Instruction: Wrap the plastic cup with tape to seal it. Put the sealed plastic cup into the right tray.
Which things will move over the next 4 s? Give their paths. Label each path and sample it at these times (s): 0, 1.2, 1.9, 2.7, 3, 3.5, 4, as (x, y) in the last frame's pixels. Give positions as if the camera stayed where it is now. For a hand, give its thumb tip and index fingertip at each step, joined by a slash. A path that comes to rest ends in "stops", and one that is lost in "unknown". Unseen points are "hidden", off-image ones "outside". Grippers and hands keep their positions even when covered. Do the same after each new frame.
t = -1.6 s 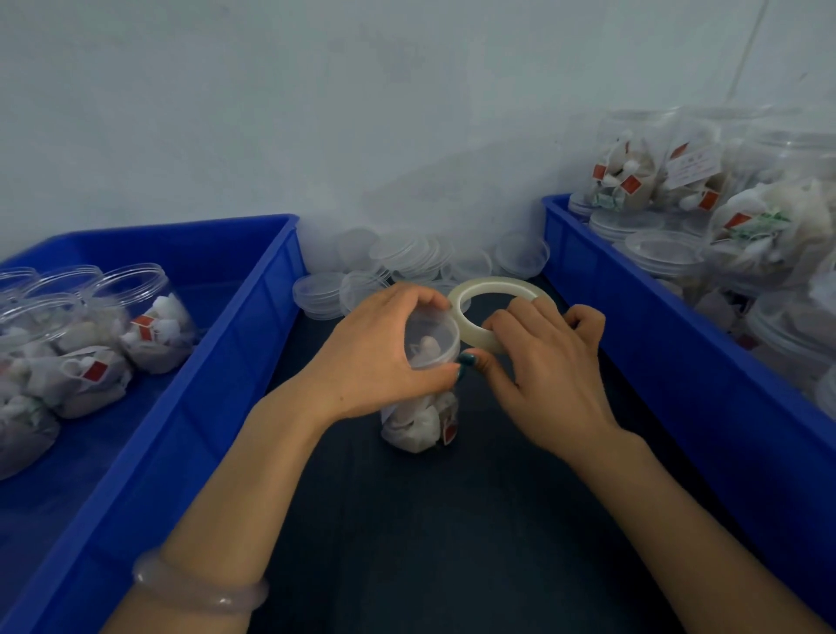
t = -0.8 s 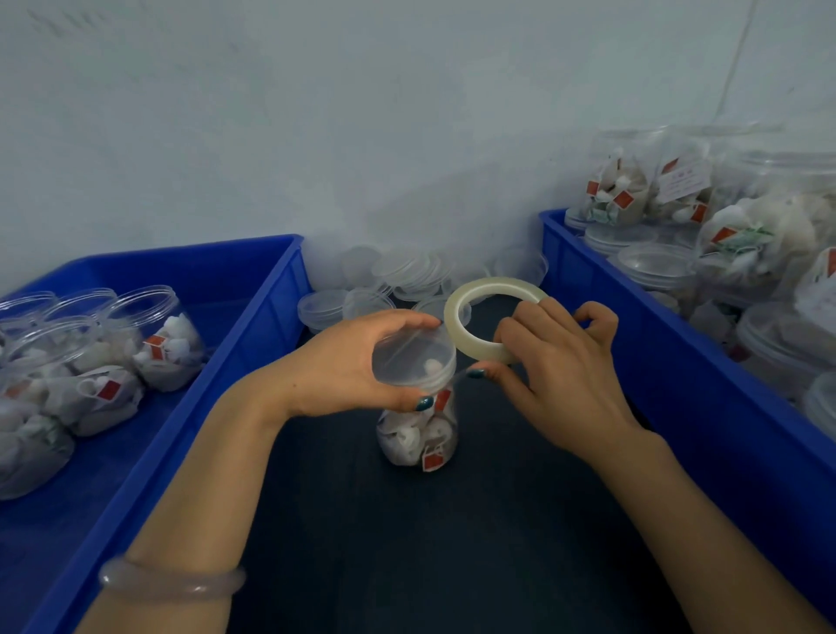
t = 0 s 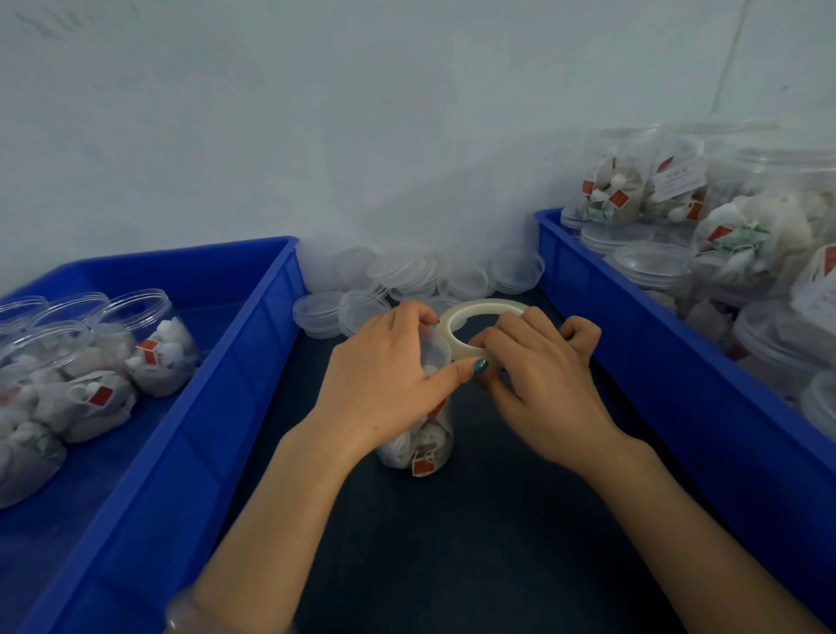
clear plastic cup of tea bags: (421, 408) (420, 413) (422, 419) (409, 406) (430, 372) (618, 184) (667, 200)
roll of clear tape: (486, 331) (477, 322) (480, 346) (477, 374) stops
left hand: (482, 362)/(436, 317) (463, 362)/(443, 305) (473, 375)/(459, 354) (340, 348)/(390, 351) (364, 363)/(389, 351) (402, 390)/(415, 377) (406, 394)/(418, 381)
right hand: (482, 368)/(478, 366) (478, 349)/(470, 358) (456, 368)/(460, 377) (389, 405)/(428, 329) (406, 375)/(446, 282) (568, 140)/(648, 95) (635, 174)/(694, 131)

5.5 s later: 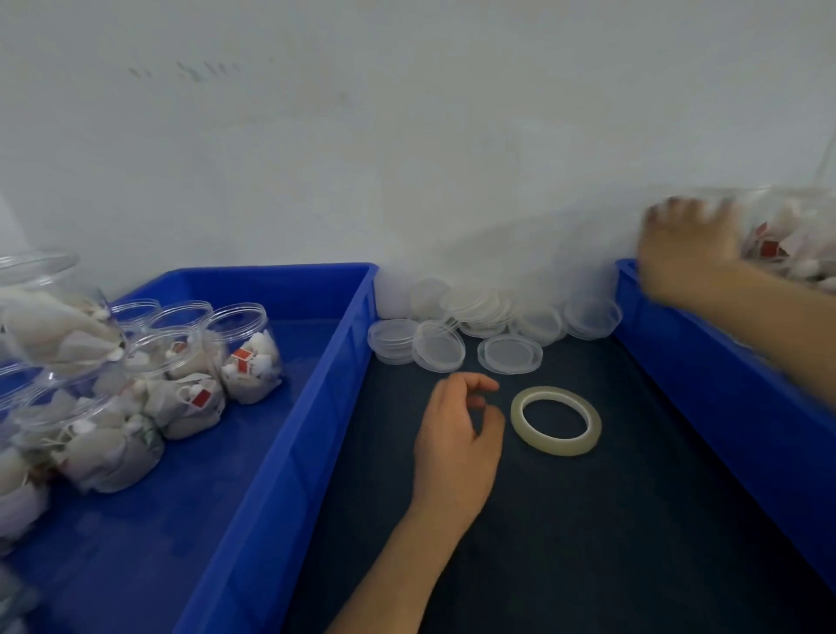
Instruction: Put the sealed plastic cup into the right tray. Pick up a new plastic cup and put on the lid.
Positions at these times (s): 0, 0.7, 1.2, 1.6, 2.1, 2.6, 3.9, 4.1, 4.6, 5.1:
clear plastic cup of tea bags: (246, 354) (246, 354) (248, 341) (264, 335) (260, 344) (277, 280) (493, 437) stops

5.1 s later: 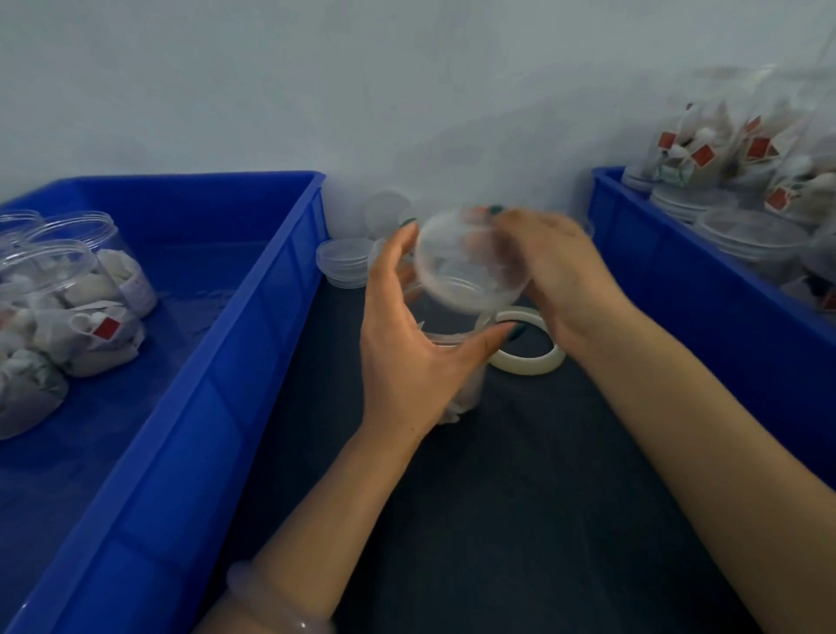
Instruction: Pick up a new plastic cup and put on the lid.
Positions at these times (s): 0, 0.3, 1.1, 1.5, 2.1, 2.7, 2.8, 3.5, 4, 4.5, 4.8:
clear plastic cup of tea bags: (452, 353) (451, 355) (451, 351) (461, 340) (460, 339) (465, 336) (467, 338) (455, 342) (459, 343) (452, 351) (450, 339)
clear round plastic lid: (472, 260) (452, 273) (450, 299) (451, 297) (417, 310) (428, 301) (431, 303) (399, 308) (421, 286) (405, 298) (405, 299)
left hand: (514, 318)/(413, 231) (489, 309)/(435, 259) (495, 327)/(430, 288) (487, 317)/(430, 292) (462, 297)/(424, 266) (441, 299)/(433, 255) (445, 296)/(436, 255) (419, 276)/(415, 273) (446, 294)/(397, 261) (436, 285)/(391, 270) (437, 288)/(386, 273)
right hand: (487, 223)/(465, 217) (466, 255)/(442, 242) (429, 414)/(447, 321) (427, 398)/(473, 288) (453, 380)/(493, 305) (446, 386)/(483, 285) (443, 386)/(484, 287) (440, 376)/(489, 303) (482, 356)/(468, 327) (463, 380)/(454, 326) (434, 389)/(476, 297)

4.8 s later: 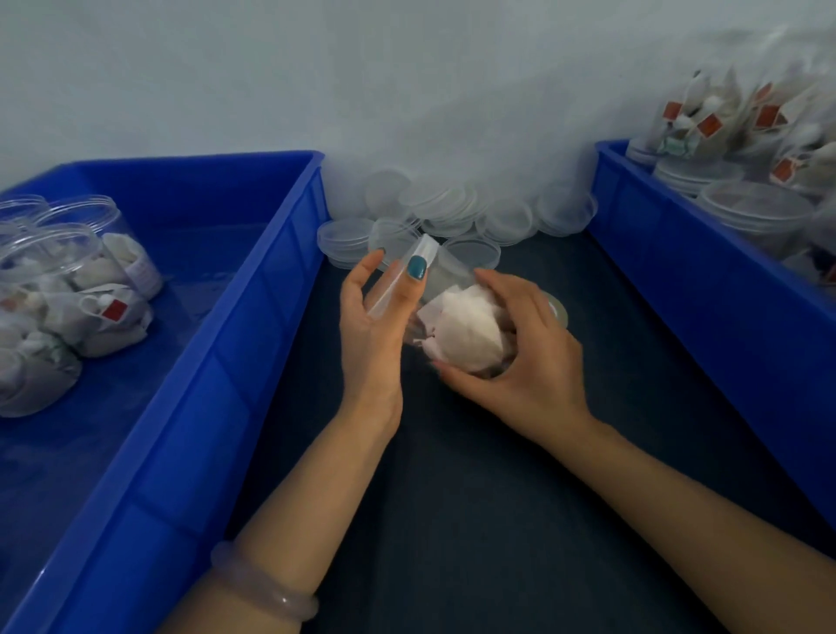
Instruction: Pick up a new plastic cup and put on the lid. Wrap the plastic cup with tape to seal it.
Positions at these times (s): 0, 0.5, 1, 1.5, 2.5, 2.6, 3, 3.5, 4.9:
roll of clear tape: (533, 312) (533, 312) (533, 312) (534, 309) (527, 268) (534, 252) (572, 218) (571, 216) (597, 257)
clear plastic cup of tea bags: (448, 315) (451, 320) (445, 328) (466, 323) stops
clear round plastic lid: (402, 276) (416, 281) (426, 281) (468, 277) stops
left hand: (433, 264)/(384, 251) (452, 281)/(397, 242) (481, 292)/(393, 240) (519, 327)/(434, 238) (481, 284)/(465, 237) (473, 278)/(458, 225) (478, 294)/(468, 239) (462, 278)/(463, 286) (442, 323)/(422, 336)
right hand: (432, 364)/(474, 274) (433, 384)/(465, 274) (465, 364)/(461, 294) (518, 317)/(532, 321) (548, 287)/(505, 286) (558, 279)/(514, 278) (530, 271)/(532, 254) (523, 274)/(530, 258) (568, 275)/(610, 306)

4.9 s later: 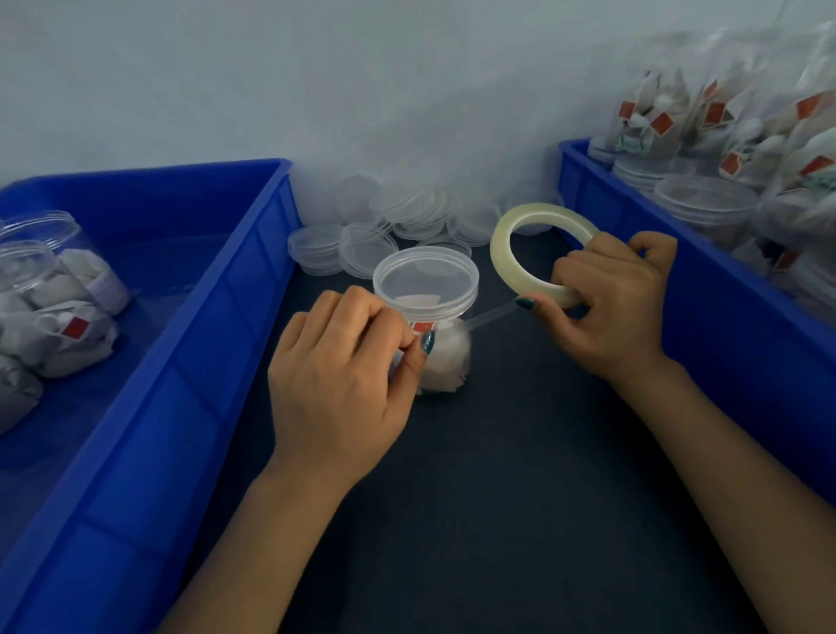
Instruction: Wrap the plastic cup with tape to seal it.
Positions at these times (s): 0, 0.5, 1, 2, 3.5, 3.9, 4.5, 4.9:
roll of clear tape: (549, 255) (539, 252) (537, 250) (530, 259) (521, 255) (517, 252) (507, 267) (514, 264)
left hand: (403, 326)/(385, 340) (387, 314)/(367, 330) (377, 302)/(339, 308) (393, 279)/(380, 239) (482, 325)/(460, 256) (499, 312)/(461, 245) (459, 334)/(446, 233) (516, 308)/(474, 255)
right hand: (526, 273)/(571, 301) (511, 268)/(561, 297) (506, 272)/(553, 292) (509, 270)/(546, 296) (494, 274)/(538, 288) (492, 278)/(521, 290) (491, 288)/(532, 301) (502, 289)/(514, 297)

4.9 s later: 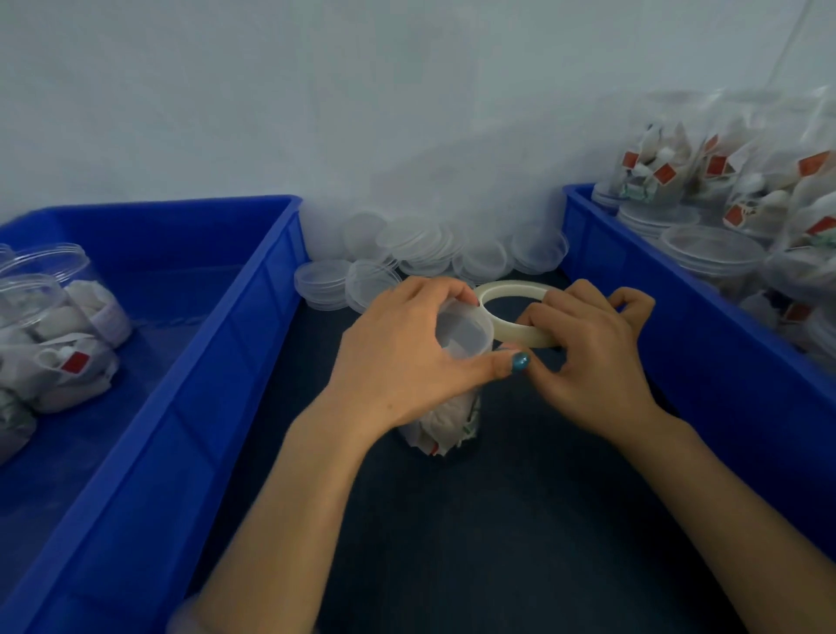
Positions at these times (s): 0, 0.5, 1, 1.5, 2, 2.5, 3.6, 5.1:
left hand: (526, 361)/(483, 302) (506, 363)/(485, 290) (495, 375)/(480, 293) (513, 366)/(489, 311) (493, 368)/(496, 315) (524, 350)/(494, 291) (554, 350)/(484, 302) (516, 340)/(490, 302)
right hand: (510, 337)/(523, 344) (521, 322)/(533, 340) (510, 326)/(536, 340) (513, 343)/(538, 361) (513, 318)/(542, 345) (502, 333)/(530, 352) (517, 341)/(522, 349) (517, 345)/(509, 346)

